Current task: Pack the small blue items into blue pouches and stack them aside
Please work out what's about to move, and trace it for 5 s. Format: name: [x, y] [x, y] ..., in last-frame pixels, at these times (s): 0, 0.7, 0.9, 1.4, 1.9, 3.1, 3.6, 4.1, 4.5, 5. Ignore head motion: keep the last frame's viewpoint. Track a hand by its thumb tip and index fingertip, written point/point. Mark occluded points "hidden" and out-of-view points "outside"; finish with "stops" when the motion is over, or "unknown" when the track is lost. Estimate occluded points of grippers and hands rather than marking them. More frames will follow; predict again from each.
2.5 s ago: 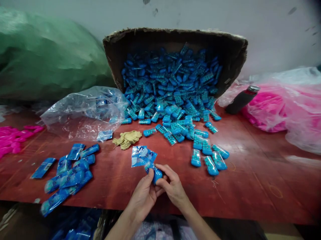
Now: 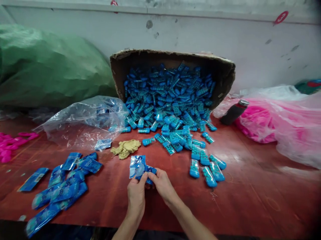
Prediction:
blue printed pouch: [149, 174] [149, 172] [150, 173] [150, 176] [149, 177] [146, 177] [149, 179] [148, 180] [151, 185] [152, 184]
small blue bottle-shaped item: [194, 169] [194, 169] [194, 169] [194, 168] [170, 174] [158, 184] [157, 186] [153, 188] [154, 192] [157, 189]
right hand: [147, 172]/[149, 178] [150, 168]/[151, 173] [152, 168]/[152, 176] [187, 166]/[189, 161] [170, 176]/[169, 166] [158, 189]/[156, 173] [159, 186]/[158, 179] [155, 194]/[155, 181] [156, 197]/[154, 177] [159, 190]/[158, 175]

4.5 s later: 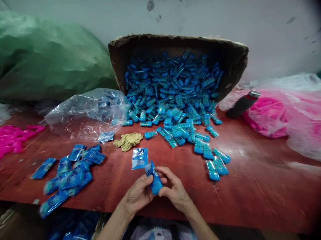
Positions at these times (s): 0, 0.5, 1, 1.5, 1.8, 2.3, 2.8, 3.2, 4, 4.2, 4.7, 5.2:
blue printed pouch: [153, 177] [154, 176] [154, 175] [155, 175] [154, 175] [145, 174] [93, 167] stops
small blue bottle-shaped item: [155, 184] [158, 181] [158, 181] [158, 180] [158, 179] [150, 176] hidden hidden hidden hidden hidden hidden
blue printed pouch: [139, 163] [139, 163] [139, 163] [139, 163] [139, 163] [139, 163] [139, 163] [138, 164] [139, 171] [142, 171] [149, 170] [147, 171]
small blue bottle-shaped item: [213, 171] [213, 171] [213, 171] [213, 171] [213, 171] [213, 171] [213, 171] [213, 171] [213, 171] [213, 171] [213, 171] [186, 161]
small blue bottle-shaped item: [221, 166] [221, 166] [221, 166] [221, 166] [221, 166] [221, 166] [221, 166] [221, 166] [221, 166] [221, 166] [221, 166] [197, 150]
small blue bottle-shaped item: [222, 156] [222, 156] [222, 156] [222, 156] [222, 156] [222, 156] [222, 156] [222, 156] [222, 156] [222, 156] [222, 156] [211, 145]
blue printed pouch: [140, 153] [140, 153] [140, 153] [140, 153] [140, 153] [140, 153] [140, 153] [138, 154] [137, 162] stops
left hand: [155, 176]/[160, 173] [158, 174]/[163, 173] [158, 177]/[162, 173] [158, 173]/[161, 173] [158, 177]/[162, 174] [148, 174]/[152, 172] [130, 172]/[133, 169] [136, 164]/[135, 158] [144, 168]/[145, 168] [146, 168]/[145, 170] [151, 168]/[147, 168] [149, 166]/[147, 171]
right hand: [157, 189]/[156, 169] [160, 182]/[160, 167] [158, 187]/[159, 166] [159, 183]/[158, 169] [161, 184]/[159, 168] [160, 180]/[156, 169] [145, 163]/[145, 161] [144, 157]/[145, 154] [144, 167]/[146, 163] [147, 166]/[149, 172] [189, 164]/[189, 157] [186, 153]/[192, 146]

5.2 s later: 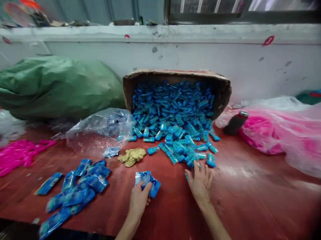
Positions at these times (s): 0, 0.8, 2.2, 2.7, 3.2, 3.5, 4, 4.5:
blue printed pouch: [151, 185] [141, 185] [152, 189] [153, 190] [151, 190] [150, 189] stops
small blue bottle-shaped item: [189, 177] [191, 181] [191, 181] [191, 181] [191, 181] [191, 181] [182, 179] [165, 191]
left hand: [153, 181]/[150, 187] [142, 183]/[142, 186] [153, 188]/[153, 190] [153, 188]/[153, 191] [151, 188]/[151, 193] [147, 188]/[149, 193] [146, 187]/[148, 193] [147, 185]/[149, 190]
right hand: [188, 168]/[193, 161] [146, 170]/[144, 167] [157, 182]/[159, 193] [156, 187]/[158, 178] [158, 186]/[159, 174] [171, 185]/[172, 174] [180, 185]/[179, 177] [166, 199]/[167, 187]

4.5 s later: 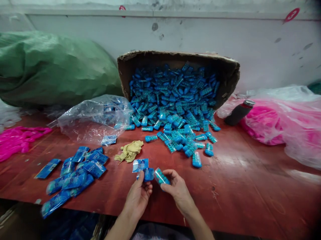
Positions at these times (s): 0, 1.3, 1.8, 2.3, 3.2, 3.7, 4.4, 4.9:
blue printed pouch: [146, 175] [146, 173] [153, 175] [153, 180] [155, 177] [107, 161] [112, 161] [112, 161]
small blue bottle-shaped item: [161, 177] [157, 182] [159, 180] [154, 190] [159, 181] hidden hidden hidden
blue printed pouch: [140, 165] [140, 165] [140, 165] [140, 165] [140, 165] [141, 165] [142, 174] [142, 176]
left hand: [145, 172]/[146, 177] [152, 174]/[152, 177] [157, 178]/[158, 181] [154, 180]/[157, 179] [156, 176]/[159, 175] [99, 171]/[111, 164] [145, 169]/[145, 172] [142, 173]/[141, 175]
right hand: [163, 185]/[164, 174] [157, 188]/[155, 179] [158, 183]/[158, 179] [156, 196]/[157, 172] [163, 181]/[159, 170] [148, 171]/[147, 165] [148, 170]/[147, 168] [148, 162]/[149, 160]

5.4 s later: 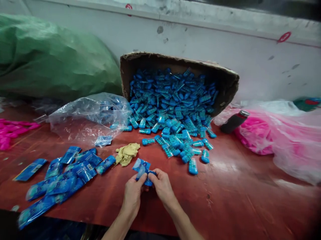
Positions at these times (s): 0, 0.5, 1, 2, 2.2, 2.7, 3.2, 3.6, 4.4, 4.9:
small blue bottle-shaped item: hidden [175, 151] [173, 153] [163, 168] [163, 168] [163, 168] [168, 169] [167, 178] [157, 180] [154, 184]
left hand: [148, 173]/[147, 176] [145, 170]/[145, 176] [142, 175]/[140, 180] [144, 178]/[145, 180] [145, 179]/[146, 180] [144, 180]/[144, 185] [142, 180]/[142, 184] [145, 179]/[144, 183] [140, 179]/[138, 181] [144, 178]/[144, 178]
right hand: [148, 173]/[150, 179] [147, 169]/[146, 177] [166, 157]/[166, 155] [151, 184]/[150, 169] [152, 184]/[150, 171] [154, 180]/[151, 173] [166, 165]/[165, 159] [167, 166]/[165, 164] [163, 177]/[164, 171] [154, 190]/[154, 180]

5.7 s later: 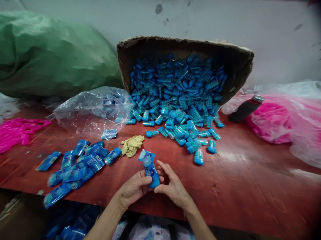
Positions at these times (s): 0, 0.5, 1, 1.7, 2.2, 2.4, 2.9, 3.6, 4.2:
blue printed pouch: [151, 171] [153, 172] [152, 169] [152, 173] [152, 172] [151, 173] [94, 156] [104, 158] [104, 158]
small blue bottle-shaped item: [154, 180] [157, 177] [157, 172] [157, 178] [156, 177] [156, 176] hidden hidden hidden
blue printed pouch: [146, 156] [146, 156] [146, 156] [146, 156] [146, 156] [146, 156] [146, 157] [146, 165] [149, 165]
left hand: [153, 178]/[159, 172] [157, 178]/[162, 172] [155, 171]/[160, 170] [155, 175]/[159, 174] [154, 171]/[157, 172] [154, 173]/[157, 173] [77, 164]/[101, 153] [147, 164]/[146, 164] [139, 143]/[137, 139]
right hand: [154, 188]/[156, 161] [158, 184]/[156, 164] [158, 178]/[158, 172] [156, 184]/[155, 170] [160, 177]/[156, 169] [159, 176]/[155, 168] [150, 163]/[150, 157] [148, 168]/[148, 161] [150, 161]/[152, 166]

